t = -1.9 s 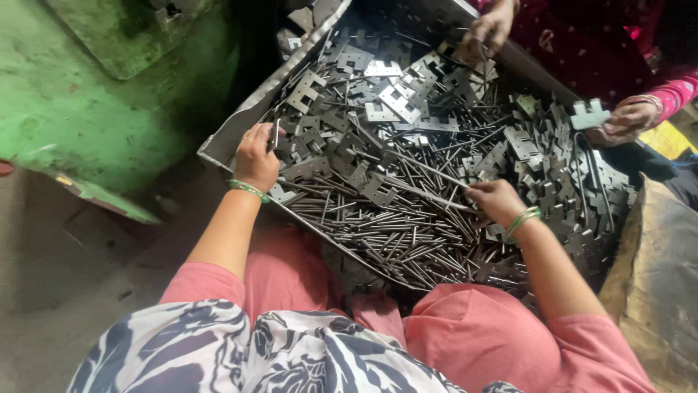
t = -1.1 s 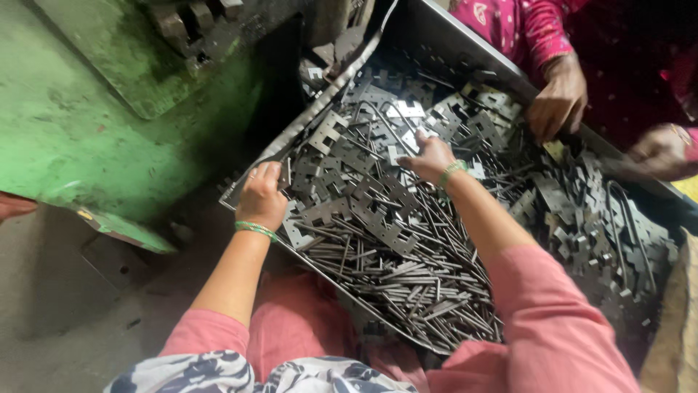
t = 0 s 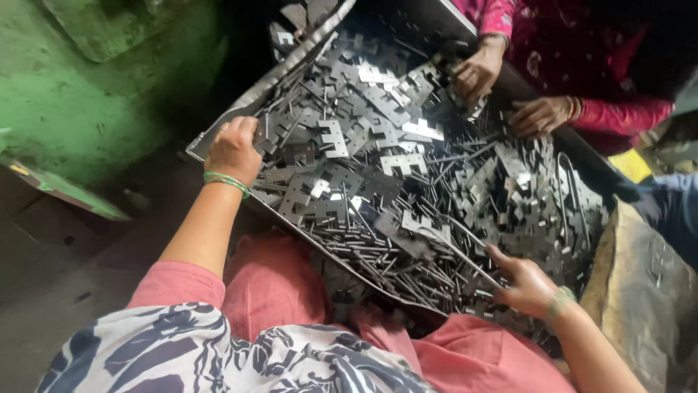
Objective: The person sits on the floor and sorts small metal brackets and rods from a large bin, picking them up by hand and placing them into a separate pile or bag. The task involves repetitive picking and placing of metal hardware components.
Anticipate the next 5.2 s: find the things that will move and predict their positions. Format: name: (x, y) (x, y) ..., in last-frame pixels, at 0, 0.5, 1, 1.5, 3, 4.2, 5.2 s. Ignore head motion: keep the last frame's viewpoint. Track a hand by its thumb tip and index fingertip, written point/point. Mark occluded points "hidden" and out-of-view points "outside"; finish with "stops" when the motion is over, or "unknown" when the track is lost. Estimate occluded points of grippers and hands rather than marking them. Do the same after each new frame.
U-shaped metal rod tool: (464, 249) (344, 104) (344, 153) (467, 245) (482, 272) (403, 196) (300, 143)
right hand: (498, 285)/(494, 236) (360, 143)/(379, 107) (373, 186)/(377, 156) (509, 295)/(503, 239) (516, 312)/(520, 267) (460, 236)/(438, 183) (343, 182)/(342, 132)

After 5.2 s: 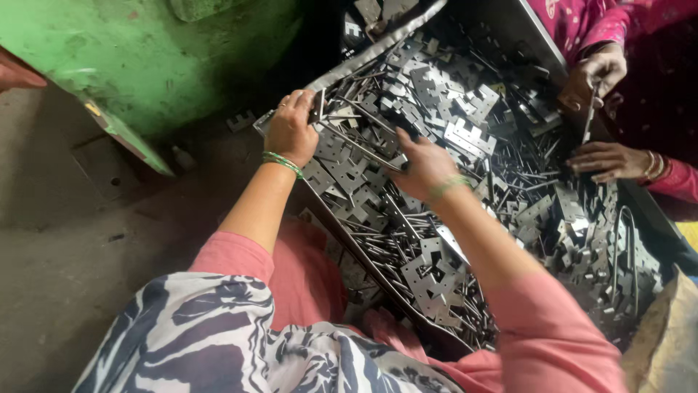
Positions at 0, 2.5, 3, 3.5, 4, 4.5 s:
U-shaped metal rod tool: (360, 131) (628, 337) (549, 347) (651, 350) (520, 210) (455, 189)
U-shaped metal rod tool: (626, 260) (626, 260) (617, 306) (603, 326) (603, 326) (579, 318)
notched metal hinge plate: (320, 106) hidden hidden hidden (283, 89) (376, 139)
right hand: (392, 178)/(402, 130) (582, 349)/(635, 362) (535, 391)/(576, 379) (595, 370)/(651, 382) (536, 250)/(547, 230) (550, 321)/(571, 327)

